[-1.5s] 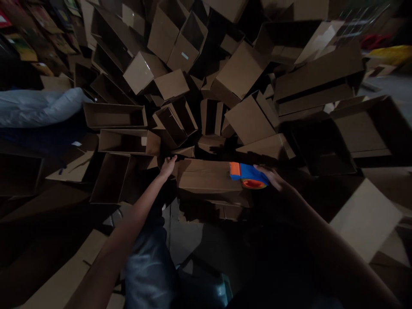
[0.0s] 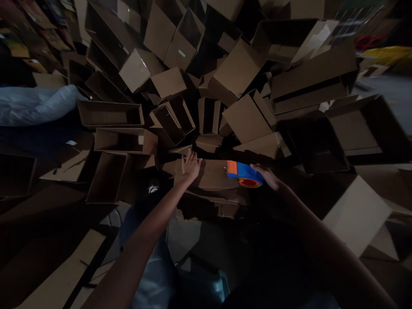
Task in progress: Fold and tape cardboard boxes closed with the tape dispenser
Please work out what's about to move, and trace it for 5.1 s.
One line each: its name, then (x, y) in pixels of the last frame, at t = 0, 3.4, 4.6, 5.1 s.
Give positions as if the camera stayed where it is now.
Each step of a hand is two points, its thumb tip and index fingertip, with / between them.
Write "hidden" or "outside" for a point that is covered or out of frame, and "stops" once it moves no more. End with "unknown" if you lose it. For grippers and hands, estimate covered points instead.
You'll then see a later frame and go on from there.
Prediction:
left hand: (201, 159)/(199, 153) (198, 158)/(192, 147) (211, 158)/(206, 151) (212, 158)/(208, 149)

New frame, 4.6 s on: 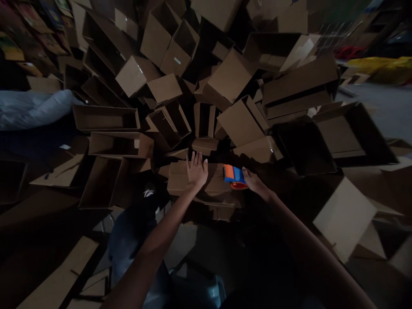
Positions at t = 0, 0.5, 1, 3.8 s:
left hand: (205, 162)/(201, 155) (207, 162)/(203, 153) (212, 163)/(209, 161) (221, 167)/(221, 168)

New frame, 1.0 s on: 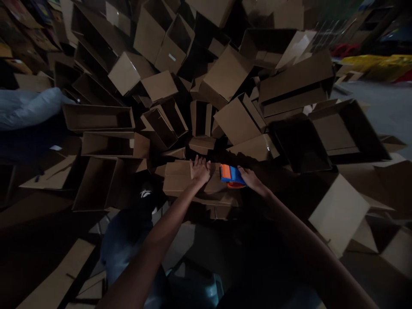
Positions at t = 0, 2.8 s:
left hand: (208, 162)/(205, 160) (217, 166)/(218, 167)

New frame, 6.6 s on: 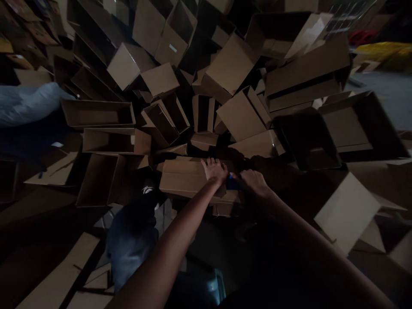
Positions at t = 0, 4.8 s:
left hand: (223, 164)/(218, 163) (162, 165)/(170, 170)
right hand: (232, 175)/(242, 180) (222, 168)/(212, 171)

